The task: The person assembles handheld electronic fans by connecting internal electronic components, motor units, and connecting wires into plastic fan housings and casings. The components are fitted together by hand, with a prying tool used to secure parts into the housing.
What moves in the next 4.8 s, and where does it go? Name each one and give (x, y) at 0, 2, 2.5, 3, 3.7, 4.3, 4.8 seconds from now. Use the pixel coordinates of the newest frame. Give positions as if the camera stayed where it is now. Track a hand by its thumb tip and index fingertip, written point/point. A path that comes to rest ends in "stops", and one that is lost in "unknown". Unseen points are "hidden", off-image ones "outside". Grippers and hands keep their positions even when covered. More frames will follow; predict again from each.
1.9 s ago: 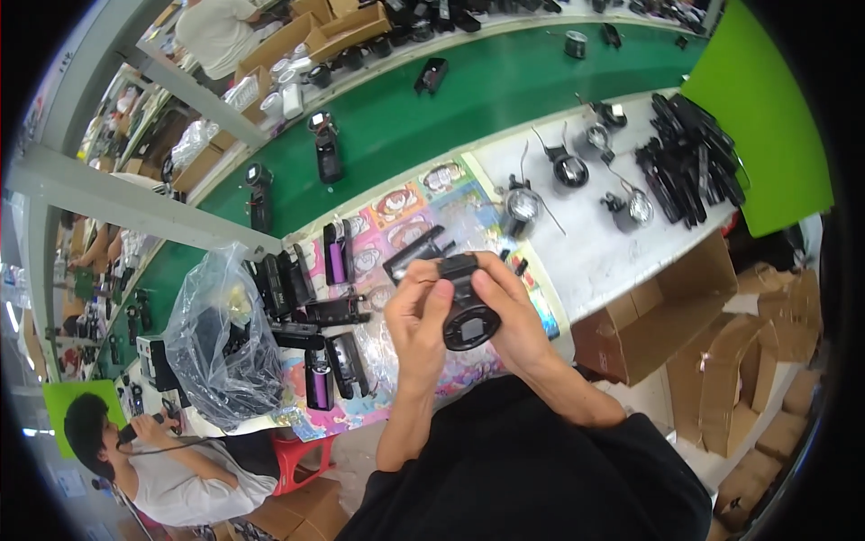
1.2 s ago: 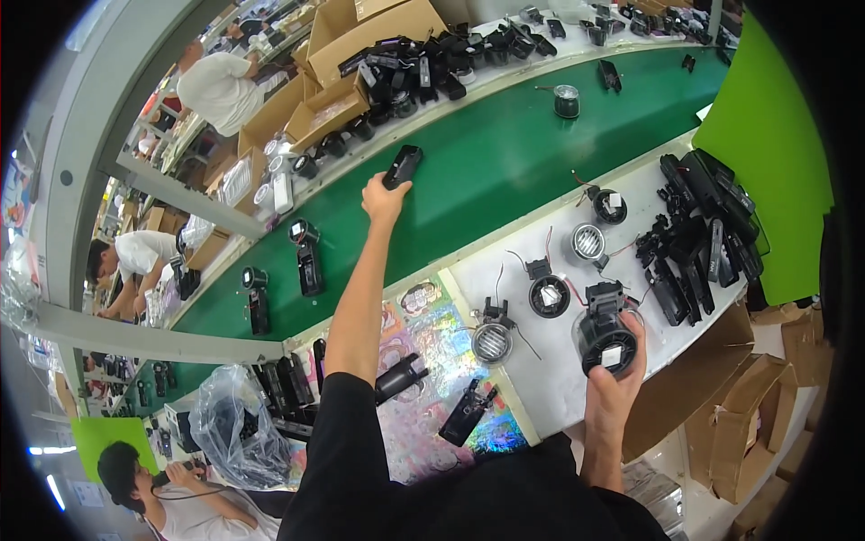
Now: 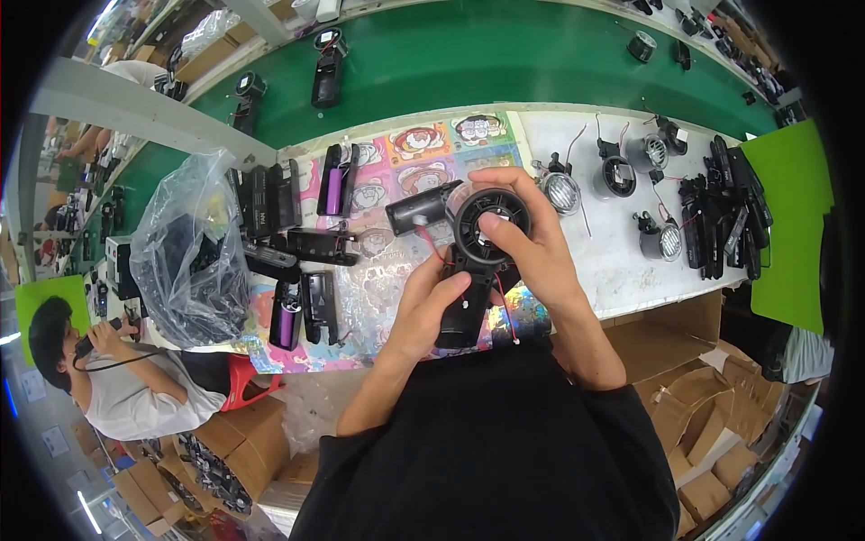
round black fan head: (489, 226) (476, 218) (468, 222) (461, 215) (409, 171) (444, 17) (395, 18)
black fan handle casing: (462, 311) (453, 298) (450, 304) (448, 298) (430, 273) (450, 50) (408, 50)
left hand: (464, 271)/(481, 247) (456, 267)/(460, 230) (458, 273)/(468, 244) (468, 260)/(467, 243) (408, 214)/(439, 205) (449, 28)/(450, 34) outside/(370, 1)
right hand: (481, 217)/(477, 179) (468, 212)/(463, 171) (463, 220)/(461, 173) (453, 211)/(451, 176) (462, 247)/(467, 171) (645, 290)/(655, 277) (674, 137)/(675, 122)

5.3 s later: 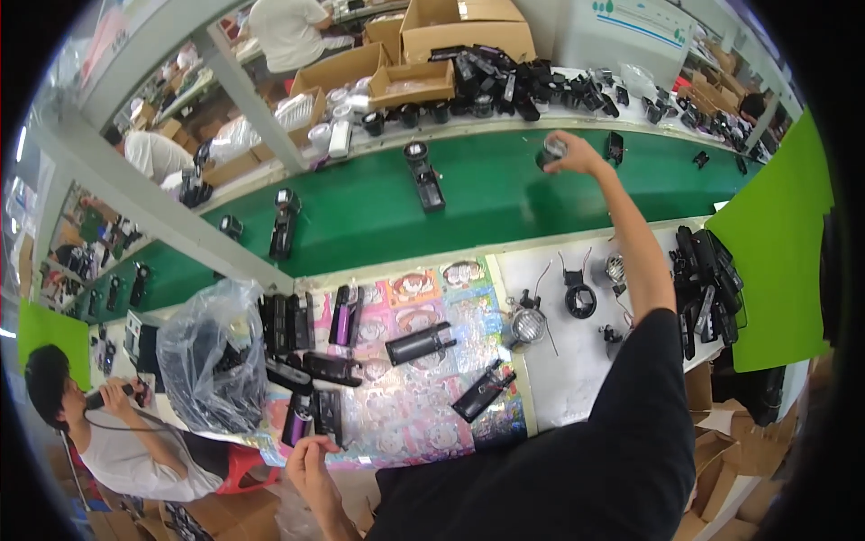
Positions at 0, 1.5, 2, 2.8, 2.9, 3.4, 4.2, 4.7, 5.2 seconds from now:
round black fan head: (551, 156) (303, 464) (319, 430) (422, 425) (428, 425) (449, 426) (423, 437) (423, 438) (567, 398)
small black hinge cover: hidden (221, 349) (291, 372) (467, 419) (462, 420) (457, 405) (420, 422) (422, 422) (582, 367)
left hand: (316, 439)/(328, 437) (297, 469)/(297, 443) (306, 434)/(306, 404) (417, 410)/(429, 393) (431, 414)/(439, 398) (452, 406)/(459, 397) (408, 429)/(417, 418) (408, 434)/(417, 418) (485, 388)/(470, 354)
right hand: (548, 172)/(546, 142) (218, 353)/(220, 348) (287, 356)/(286, 362) (467, 422)/(469, 410) (466, 428)/(464, 408) (466, 414)/(466, 398) (429, 436)/(426, 404) (437, 432)/(418, 406) (589, 370)/(581, 366)

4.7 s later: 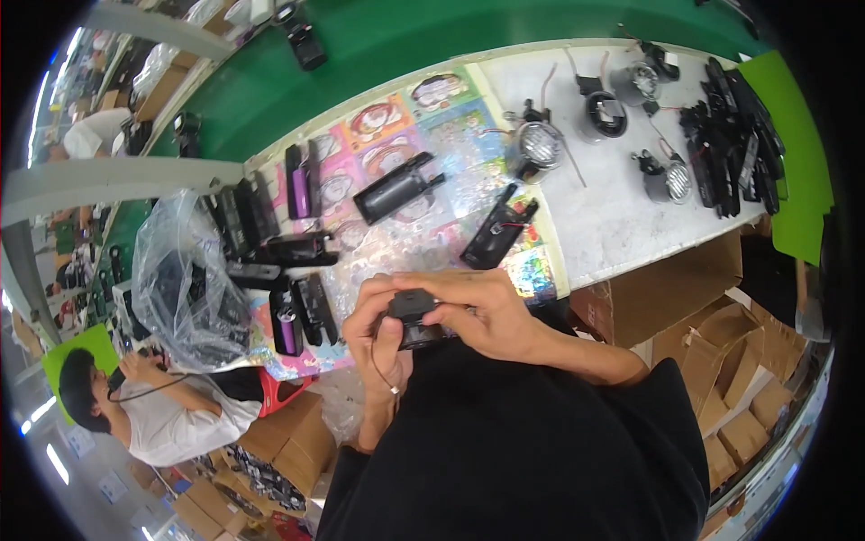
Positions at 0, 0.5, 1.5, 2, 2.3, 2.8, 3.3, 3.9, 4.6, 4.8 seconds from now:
round black fan head: (416, 326) (606, 249) (619, 228) stops
black fan handle casing: (497, 230) (497, 230) (447, 266) (433, 271) (456, 279) stops
small black hinge cover: (411, 303) (618, 208) (624, 186) stops
small switch with red wires: hidden hidden (481, 243) (475, 255) (475, 258) (443, 269) (443, 265) stops
left hand: (393, 325)/(407, 295) (493, 240)/(466, 195) (480, 269)/(455, 234) (464, 259)/(429, 241) (435, 260)/(443, 233) (413, 264)/(437, 226) (417, 259)/(439, 223) (422, 259)/(437, 224) (415, 253)/(441, 226) (423, 250)/(445, 223)
right hand: (436, 312)/(400, 281) (628, 212)/(616, 206) (505, 231)/(509, 224) (482, 256)/(478, 240) (486, 259)/(481, 247) (473, 281)/(460, 276) (478, 281)/(462, 275) (479, 288)/(469, 274) (473, 277)/(458, 265) (469, 274)/(458, 266)

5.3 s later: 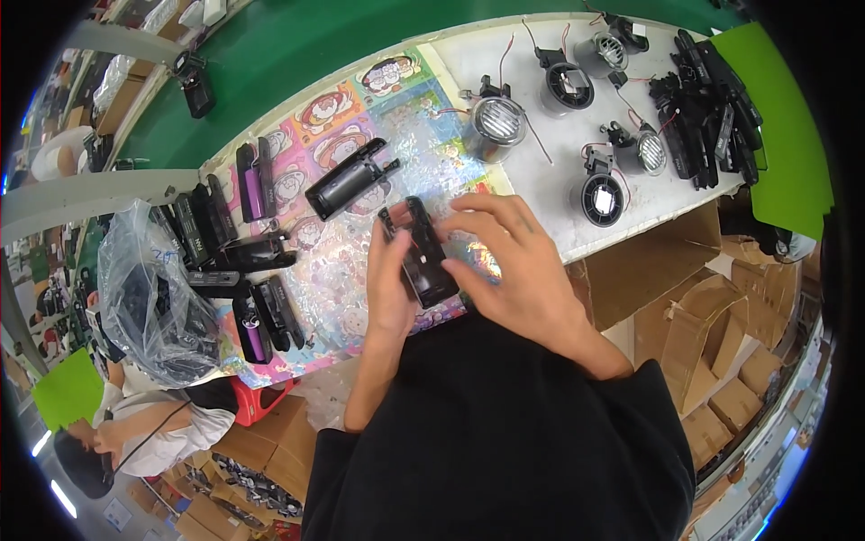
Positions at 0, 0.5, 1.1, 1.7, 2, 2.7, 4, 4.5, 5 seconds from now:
black fan handle casing: (420, 254) (458, 242) (449, 247) stops
black fan handle casing: (347, 181) (347, 181) (352, 180) (333, 164) (336, 220) (361, 252) (402, 247) (410, 251) (377, 265)
small switch with red wires: (415, 242) (429, 234) (446, 226) stops
small switch with red wires: hidden hidden (470, 94) (427, 80) (403, 182) (398, 231) (386, 234) (365, 243) (361, 257)
left hand: (400, 228)/(410, 203) (451, 220)/(429, 186) (358, 196)/(326, 167) (353, 181)/(325, 160) (361, 228)/(345, 185) (310, 253)/(357, 198) (365, 236)/(382, 196) (368, 231)/(394, 205) (336, 272)/(363, 245)
right hand: (467, 251)/(459, 216) (448, 96)/(444, 84) (479, 87)/(479, 75) (431, 70)/(420, 72) (414, 206)/(393, 175) (403, 235)/(397, 217) (412, 237)/(385, 221) (401, 254)/(368, 225) (385, 240)/(366, 205)

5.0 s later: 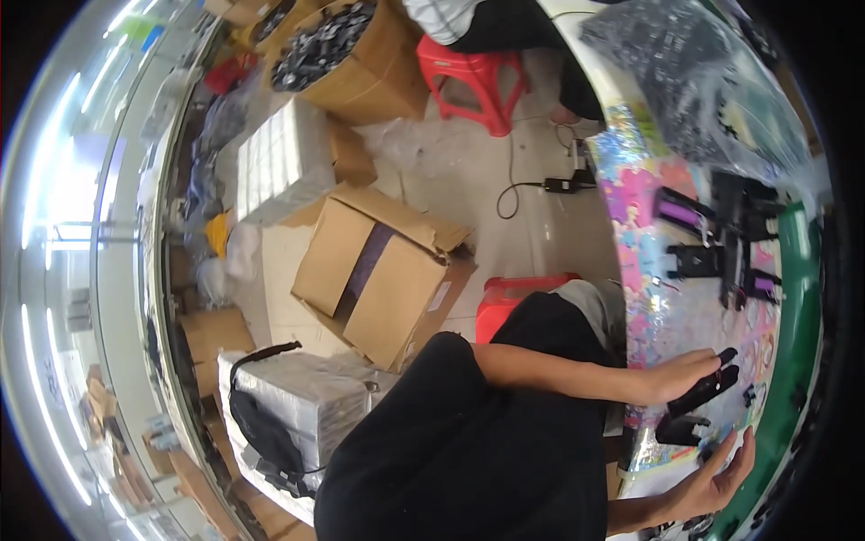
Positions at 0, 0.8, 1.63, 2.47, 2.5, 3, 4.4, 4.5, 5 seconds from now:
round black fan head: (651, 517) (651, 517) (651, 517) (651, 517) (651, 517) (651, 517) outside outside outside
black fan handle casing: (703, 387) (707, 386) (707, 443) (732, 367) (731, 367) (725, 356) (739, 362) stops
small black hinge cover: (667, 516) (667, 516) (667, 516) (667, 516) (667, 516) (667, 516) outside outside hidden
small switch with red wires: (723, 395) (711, 378) (711, 437) (733, 360) (734, 359) (728, 350) (728, 341) stops
left hand: (717, 357)/(714, 375) (723, 372)/(721, 380) (714, 438)/(714, 429) (738, 361)/(736, 352) (739, 362)/(737, 349) (736, 343)/(740, 330) (792, 386)/(803, 359) (799, 366)/(814, 330) unknown
right hand: (737, 438)/(751, 430) (695, 512)/(703, 512) (701, 448)/(718, 450) (681, 478)/(695, 482) (684, 476)/(699, 481) (704, 466)/(721, 487) outside outside outside

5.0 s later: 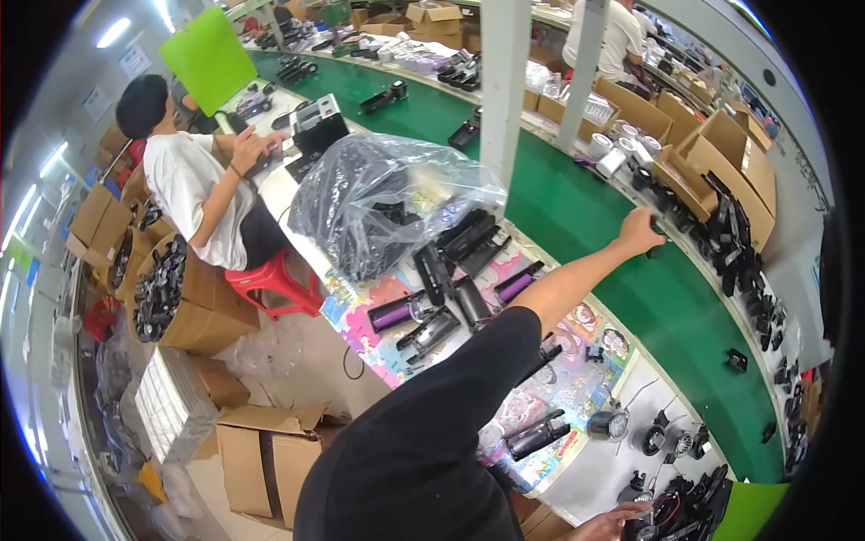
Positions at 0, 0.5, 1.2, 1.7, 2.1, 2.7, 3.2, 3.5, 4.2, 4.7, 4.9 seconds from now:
round black fan head: (641, 515) (672, 461) (608, 385) (596, 374) (585, 362) (665, 252) (645, 236) stops
black fan handle casing: (654, 238) (586, 356) (548, 425) (553, 417) (561, 404) (659, 293) (640, 281) (638, 274) stops
left hand: (661, 239)/(654, 222) (580, 323)/(605, 321) (558, 407)/(574, 399) (556, 391)/(564, 388) (544, 371)/(554, 350) (652, 258)/(644, 261) (635, 252)/(627, 244) (624, 241)/(614, 232) (626, 257)/(614, 248) (622, 244)/(616, 240) (639, 265)/(635, 263)
right hand: outside/(653, 518) (659, 488)/(682, 429) (575, 412)/(627, 343) (566, 401)/(618, 339) (557, 385)/(608, 341) (615, 456)/(641, 456) (591, 437)/(629, 441) (585, 425)/(627, 431) (649, 412)/(679, 399) (648, 444)/(666, 438) (644, 425)/(665, 417)

